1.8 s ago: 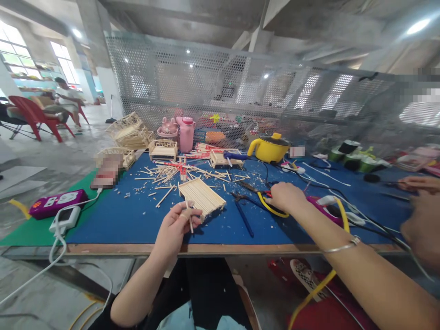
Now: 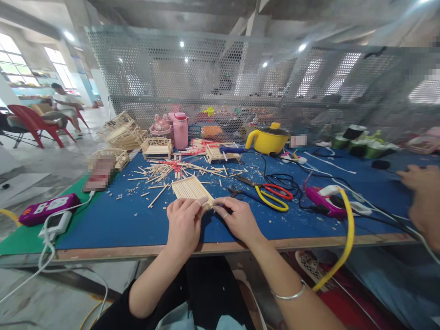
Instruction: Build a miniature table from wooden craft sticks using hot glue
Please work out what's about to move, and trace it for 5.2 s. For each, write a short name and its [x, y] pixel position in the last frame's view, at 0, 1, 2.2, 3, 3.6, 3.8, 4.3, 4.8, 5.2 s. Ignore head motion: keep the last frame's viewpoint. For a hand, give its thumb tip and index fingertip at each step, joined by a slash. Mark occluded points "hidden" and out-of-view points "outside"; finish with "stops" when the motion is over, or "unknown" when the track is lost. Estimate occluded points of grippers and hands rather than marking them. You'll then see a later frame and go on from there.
thin wooden craft stick: [207, 205] [200, 210] stops
left hand: [204, 207]/[207, 200] [185, 214]/[188, 210] [181, 212]/[185, 209] [181, 213]/[186, 211] [181, 216]/[186, 210] [181, 217]/[186, 208] [181, 214]/[186, 208] [182, 214]/[187, 208] [176, 220]/[183, 203]

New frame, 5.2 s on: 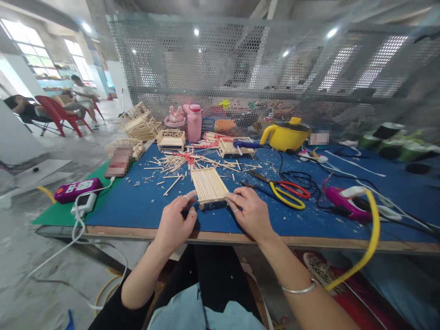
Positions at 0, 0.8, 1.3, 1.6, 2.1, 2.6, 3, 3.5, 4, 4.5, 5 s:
thin wooden craft stick: [212, 201] [214, 201] [214, 201] [214, 201] [216, 201] [215, 201] [215, 201] [216, 206] [210, 207] [214, 210] [216, 203]
scissors with red and yellow handles: [281, 190] [281, 190] [281, 190] [281, 190] [281, 190] [281, 190] [281, 190] [281, 190] [280, 189] [291, 192] [256, 223]
left hand: [191, 209]/[199, 194] [199, 204]/[202, 202] [199, 204]/[203, 202] [198, 204]/[202, 201] [200, 204]/[202, 202] [199, 203]/[202, 202] [200, 204]/[203, 202] [204, 213]/[201, 195] [215, 207]/[219, 212] [220, 205]/[226, 212] [225, 201]/[226, 215]
right hand: [229, 199]/[223, 196] [230, 201]/[224, 197] [232, 202]/[224, 197] [231, 202]/[224, 196] [242, 204]/[236, 182] [235, 202]/[228, 193] [233, 197]/[227, 196] [235, 205]/[229, 204] [284, 192]/[281, 182] [288, 193]/[284, 184] [237, 231]/[238, 204]

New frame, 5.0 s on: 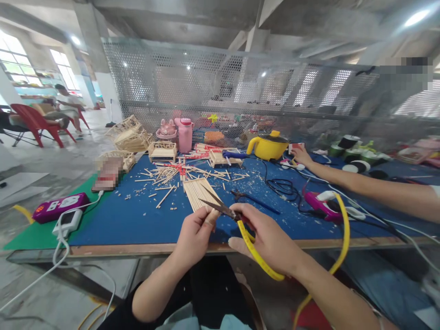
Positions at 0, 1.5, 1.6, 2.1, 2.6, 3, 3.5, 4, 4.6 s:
thin wooden craft stick: [208, 213] [211, 221] [208, 219] [207, 214] [213, 223] [166, 194] [175, 191] [189, 205] [214, 228]
scissors with red and yellow handles: [245, 229] [240, 234] [238, 234] [240, 237] [268, 197] stops
blue-handled cutting pliers: [249, 200] [249, 200] [249, 200] [249, 200] [249, 200] [249, 200] [253, 188] [264, 197] [253, 228]
left hand: [217, 210]/[217, 224] [208, 220]/[217, 224] [207, 219]/[217, 219] [205, 215]/[212, 212] [216, 225]/[222, 228] [176, 198]/[177, 208] [190, 186]/[186, 193] unknown
right hand: [228, 239]/[228, 213] [223, 233]/[231, 224] [221, 233]/[229, 227] [225, 236]/[240, 248] [271, 200]/[276, 198] [254, 201]/[250, 197] [261, 187]/[261, 188] [259, 202]/[253, 202] [242, 272]/[222, 223]

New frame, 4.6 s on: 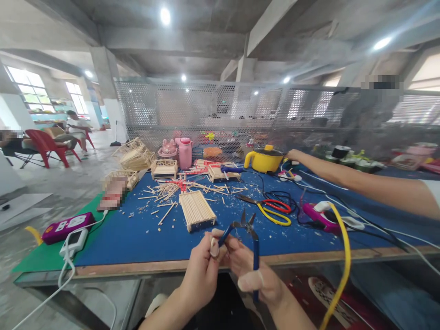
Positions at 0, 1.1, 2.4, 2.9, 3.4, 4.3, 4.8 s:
thin wooden craft stick: [212, 242] [207, 229] [206, 231] [206, 232] [207, 232] [210, 232] [212, 233]
blue-handled cutting pliers: [243, 237] [225, 231] [226, 234] [226, 235] [226, 234] [242, 226] [246, 227]
left hand: [220, 245]/[220, 255] [212, 227]/[215, 239] [212, 230]/[217, 239] [212, 231]/[217, 239] [212, 230]/[215, 242] [215, 230]/[218, 240] [216, 231]/[222, 235]
right hand: [240, 284]/[219, 236] [239, 248]/[226, 219] [243, 252]/[226, 223] [244, 252]/[226, 225] [240, 249]/[226, 225] [257, 244]/[242, 217] [249, 237]/[246, 215]

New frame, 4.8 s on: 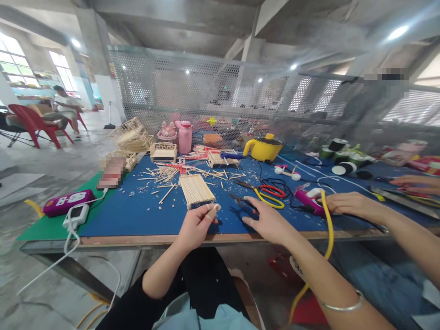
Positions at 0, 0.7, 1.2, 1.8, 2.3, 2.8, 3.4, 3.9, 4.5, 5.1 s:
scissors with red and yellow handles: [263, 192] [263, 192] [263, 192] [263, 192] [263, 192] [263, 192] [259, 191] [251, 221] [234, 225] [254, 205]
blue-handled cutting pliers: [245, 206] [229, 212] [230, 215] [234, 217] [231, 216] [242, 204] [237, 195] stops
right hand: [245, 217]/[244, 197] [229, 226]/[228, 204] [230, 226]/[228, 207] [237, 231]/[221, 221] [236, 231]/[226, 207] [237, 215]/[237, 199] [269, 198]/[260, 185] [248, 220]/[239, 201] [225, 227]/[223, 211] [240, 205]/[242, 202]

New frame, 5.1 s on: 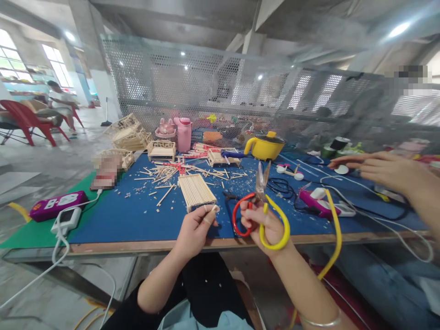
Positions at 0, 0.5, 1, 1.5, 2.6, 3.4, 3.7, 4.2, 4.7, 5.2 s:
thin wooden craft stick: [212, 211] [214, 211] [213, 210] [209, 216] [209, 220] [213, 212] [212, 214] [209, 220] [211, 217] [215, 213]
scissors with red and yellow handles: [261, 210] [251, 216] [247, 219] [233, 225] [239, 231] [251, 231] [237, 232] [236, 236] [243, 237] [244, 228]
left hand: [217, 211]/[221, 215] [218, 210]/[222, 213] [218, 209]/[222, 212] [215, 211]/[217, 222] [215, 217]/[217, 229] [218, 213]/[221, 210] [220, 214]/[222, 212] [218, 217]/[220, 216] [218, 217]/[221, 221] [221, 213]/[222, 213]
right hand: [245, 209]/[246, 206] [234, 215]/[243, 218] [241, 230]/[232, 204] [223, 232]/[223, 211] [223, 233]/[226, 212] [231, 222]/[235, 216] [221, 233]/[229, 214] [217, 240]/[225, 216] [226, 234]/[230, 227] [226, 226]/[230, 217]

